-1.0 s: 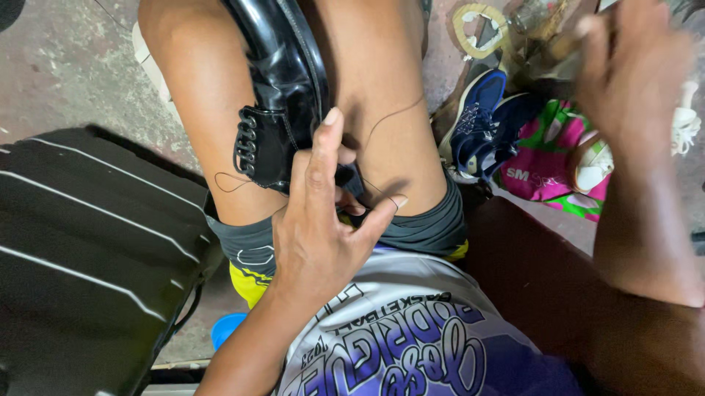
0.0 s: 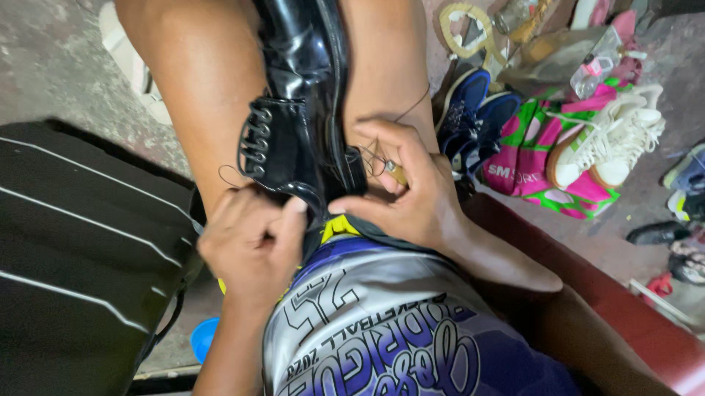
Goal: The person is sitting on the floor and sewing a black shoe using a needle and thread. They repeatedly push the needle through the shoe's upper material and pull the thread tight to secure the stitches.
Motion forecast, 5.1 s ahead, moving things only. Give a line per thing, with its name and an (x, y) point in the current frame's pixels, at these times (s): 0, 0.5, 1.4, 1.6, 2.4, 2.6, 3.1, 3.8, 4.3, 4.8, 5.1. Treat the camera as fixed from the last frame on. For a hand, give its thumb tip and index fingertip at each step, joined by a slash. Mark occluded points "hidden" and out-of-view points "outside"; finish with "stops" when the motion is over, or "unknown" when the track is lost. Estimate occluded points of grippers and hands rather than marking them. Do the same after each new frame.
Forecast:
glossy black lace-up shoe: (305, 105) (295, 103) (289, 109) (294, 108) (282, 104) (276, 105) (282, 105) (294, 110) (296, 111) (326, 106) (333, 99)
wooden-handled stitching awl: (392, 168) (383, 159) (399, 151) (349, 184) (382, 169) (389, 166) (368, 165) (358, 160) (345, 162) (395, 140) (422, 126)
black sewing thread: (399, 117) (387, 104) (392, 91) (373, 111) (383, 122) (367, 142) (353, 140) (353, 140) (353, 140) (219, 192) (164, 222)
left hand: (286, 203)/(268, 228) (275, 209)/(250, 202) (295, 189)/(288, 165) (298, 193)/(296, 183) (321, 186)/(304, 187) (318, 187)/(308, 190) (324, 184)/(310, 172) (328, 185)/(309, 185) (322, 184)/(306, 185) (203, 206)/(207, 204) (276, 231)/(243, 207)
right hand: (340, 211)/(363, 131) (344, 206)/(360, 103) (353, 167)/(371, 171) (306, 176)/(332, 178) (471, 95)/(462, 90) (404, 160)/(388, 147) (387, 176)/(361, 151) (384, 163)/(360, 149) (350, 163)/(352, 151) (367, 150)/(379, 147) (406, 149)/(407, 142)

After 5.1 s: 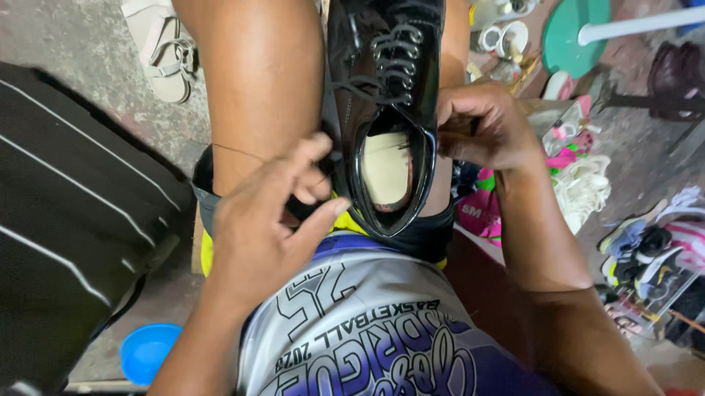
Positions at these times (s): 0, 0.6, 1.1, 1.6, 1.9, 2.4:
glossy black lace-up shoe: (386, 93) (385, 95) (391, 85) (363, 96) (355, 103) (354, 107)
wooden-handled stitching awl: (460, 132) (439, 138) (443, 147) (406, 149) (396, 148) hidden
black sewing thread: (242, 153) (273, 160) (284, 151) (270, 151) (267, 150) (411, 139)
left hand: (328, 193)/(307, 161) (364, 192)/(362, 179) (352, 168)/(345, 173) (337, 173)/(329, 181) (332, 176)/(321, 189) (332, 180)/(321, 192)
right hand: (440, 152)/(446, 144) (428, 147)/(431, 142) (428, 154)/(429, 149) (405, 151)/(416, 149) (417, 157)/(411, 146) (396, 167)/(437, 140)

